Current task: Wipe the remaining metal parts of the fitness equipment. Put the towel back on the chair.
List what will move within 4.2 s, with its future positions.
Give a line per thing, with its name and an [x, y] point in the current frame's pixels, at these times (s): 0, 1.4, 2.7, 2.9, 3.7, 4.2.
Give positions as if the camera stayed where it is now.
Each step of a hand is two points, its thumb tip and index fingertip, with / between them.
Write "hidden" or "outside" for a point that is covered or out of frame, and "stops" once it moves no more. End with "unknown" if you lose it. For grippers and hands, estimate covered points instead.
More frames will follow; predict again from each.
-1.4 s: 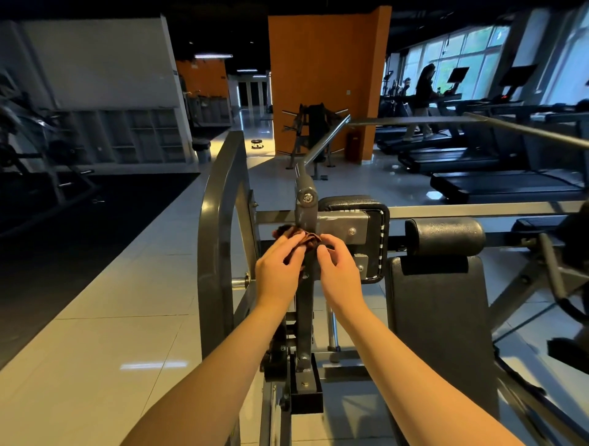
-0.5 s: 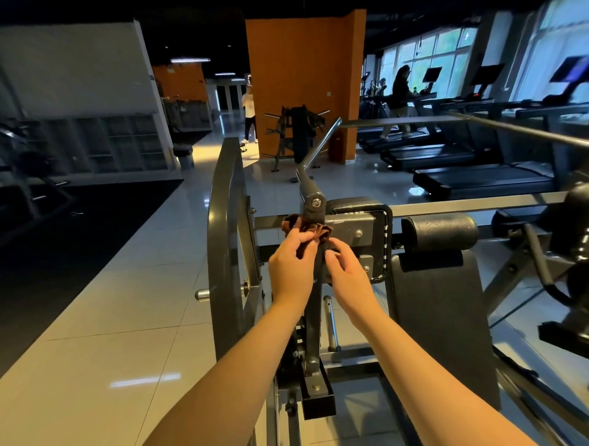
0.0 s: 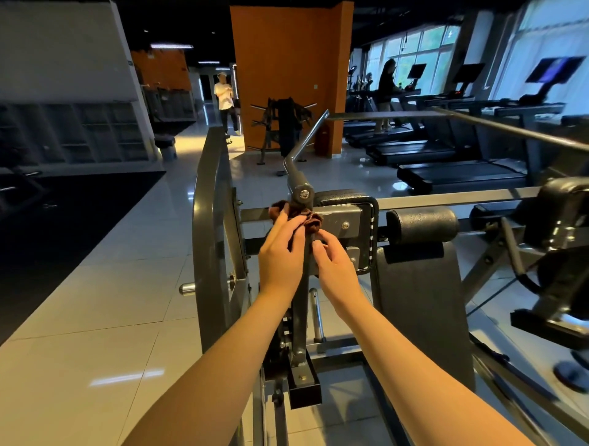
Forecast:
brown towel: [297, 218] [295, 215] [300, 290] [300, 301] [305, 266] [301, 269]
left hand: [299, 229]/[300, 215] [294, 225]/[299, 211] [290, 286]/[298, 274] [290, 289]/[299, 282] [284, 275]/[292, 268] [277, 276]/[285, 267]
right hand: [316, 241]/[312, 228] [311, 243]/[304, 233] [305, 290]/[310, 273] [303, 294]/[305, 278] [300, 271]/[299, 259] [294, 275]/[305, 260]

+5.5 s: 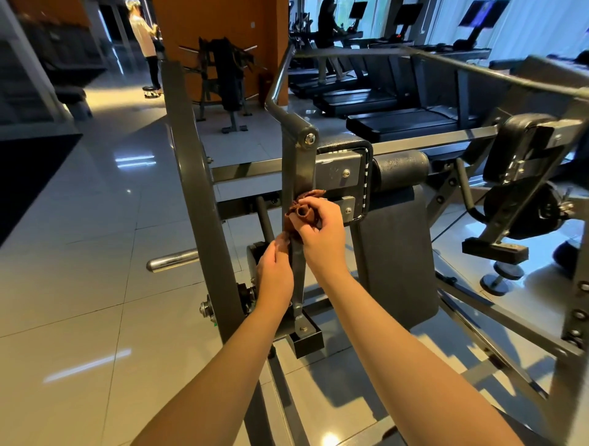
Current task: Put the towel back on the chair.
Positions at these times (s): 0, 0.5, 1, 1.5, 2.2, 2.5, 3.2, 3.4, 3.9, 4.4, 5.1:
brown towel: [303, 213] [312, 263] [321, 276] [315, 266] [310, 266] [307, 253] [301, 254] [304, 287] [305, 257] [304, 253] [309, 247]
left hand: [279, 242]/[286, 235] [291, 253]/[296, 243] [327, 277]/[319, 260] [324, 277]/[313, 249] [316, 264]/[292, 252] [312, 257]/[299, 241] [308, 262]/[299, 245] [310, 294]/[302, 275] [311, 265]/[302, 248] [310, 259]/[303, 244] [312, 248]/[302, 231]
right hand: [300, 219]/[301, 203] [307, 254]/[306, 248] [338, 259]/[330, 258] [324, 259]/[312, 255] [323, 247]/[310, 247] [324, 235]/[313, 244] [321, 240]/[308, 248] [321, 244]/[313, 248] [324, 242]/[309, 244] [320, 243]/[306, 243] [326, 255]/[317, 247]

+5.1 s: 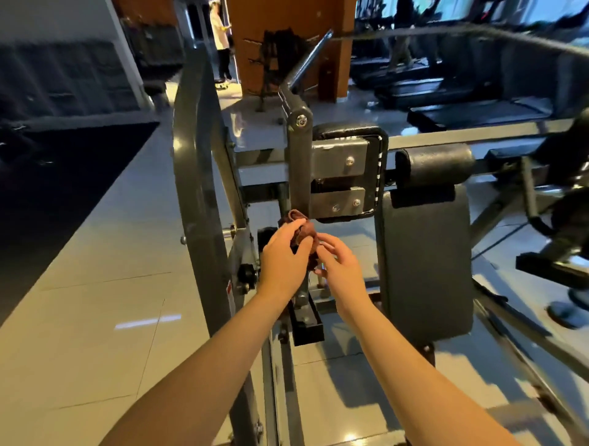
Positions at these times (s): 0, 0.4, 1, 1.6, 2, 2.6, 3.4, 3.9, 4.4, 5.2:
brown towel: [303, 234] [313, 232] [336, 219] [325, 219] [337, 220] [323, 224] [324, 212] [310, 242] [301, 256] [337, 221]
left hand: [305, 234]/[300, 217] [310, 228]/[314, 209] [315, 239]/[318, 213] [311, 231]/[313, 209] [311, 231]/[314, 212] [309, 231]/[312, 213] [291, 229]/[288, 212] [281, 236]/[282, 220] [279, 244]/[282, 230] [305, 231]/[306, 208]
right hand: [320, 244]/[312, 235] [318, 238]/[322, 215] [338, 218]/[341, 202] [327, 223]/[327, 205] [342, 222]/[344, 204] [325, 226]/[324, 210] [332, 212]/[333, 193] [309, 244]/[315, 232] [301, 263]/[303, 255] [340, 225]/[343, 207]

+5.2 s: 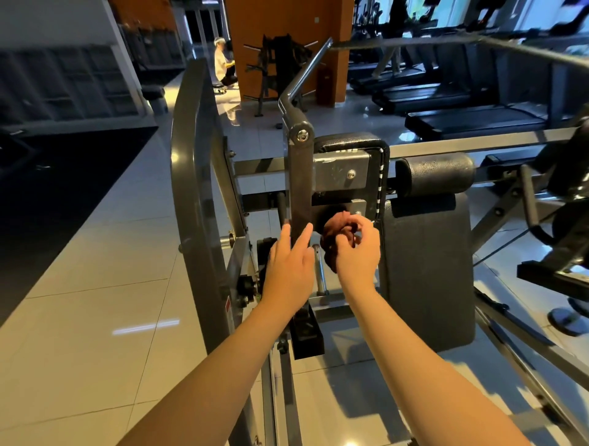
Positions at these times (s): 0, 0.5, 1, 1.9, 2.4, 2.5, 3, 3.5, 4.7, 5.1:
brown towel: [339, 235] [328, 233] [328, 177] [328, 187] [323, 190] [343, 184] [327, 207] [320, 192] [339, 232] [322, 193]
left hand: [306, 245]/[307, 221] [307, 235]/[306, 212] [305, 197]/[299, 169] [305, 203]/[305, 172] [307, 206]/[304, 176] [313, 206]/[309, 175] [308, 205]/[305, 177] [303, 207]/[302, 181] [316, 209]/[320, 199] [303, 199]/[305, 177]
right hand: [341, 238]/[345, 220] [331, 231]/[327, 213] [330, 186]/[333, 164] [330, 194]/[332, 174] [326, 200]/[324, 177] [350, 188]/[353, 164] [330, 214]/[330, 192] [318, 197]/[320, 176] [340, 218]/[345, 200] [319, 191]/[321, 176]

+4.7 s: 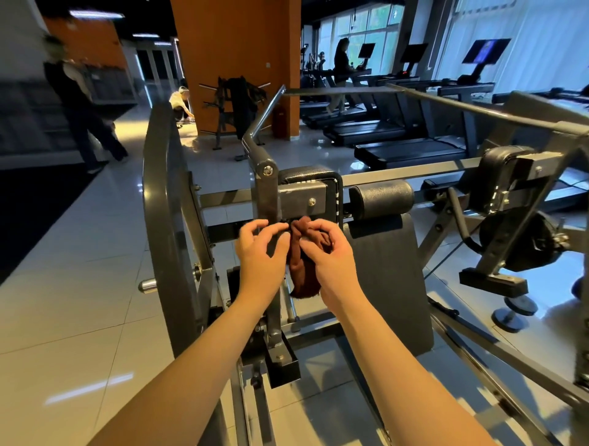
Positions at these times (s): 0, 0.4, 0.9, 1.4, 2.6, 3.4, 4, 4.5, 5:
brown towel: [306, 254] [288, 220] [303, 215] [285, 241] [278, 255] [288, 302] [284, 322] [358, 367] outside
left hand: [284, 234]/[286, 226] [271, 227]/[271, 206] [270, 230]/[266, 208] [261, 238]/[255, 218] [268, 266]/[260, 247] [278, 315]/[264, 298] [274, 317]/[269, 306] [351, 350]/[348, 349] outside
right hand: [305, 241]/[309, 224] [285, 218]/[285, 205] [303, 208]/[305, 190] [289, 234]/[283, 217] [275, 266]/[267, 251] [289, 304]/[278, 297] [283, 321]/[274, 312] [363, 352]/[353, 340] outside

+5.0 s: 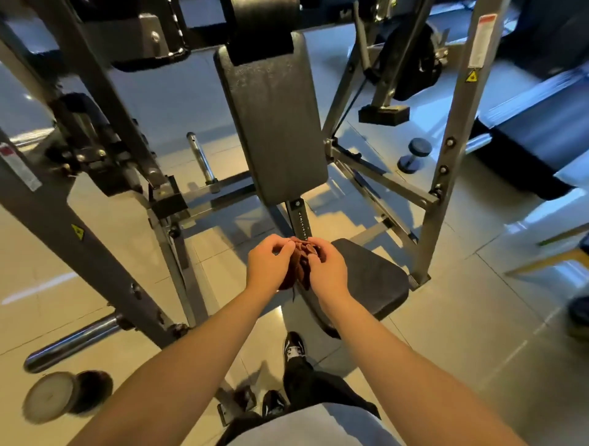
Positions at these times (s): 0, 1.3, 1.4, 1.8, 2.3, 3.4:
brown towel: [299, 262] outside outside outside outside outside
left hand: [290, 244]/[295, 247] outside outside outside outside outside
right hand: [313, 253]/[305, 241] outside outside outside outside outside

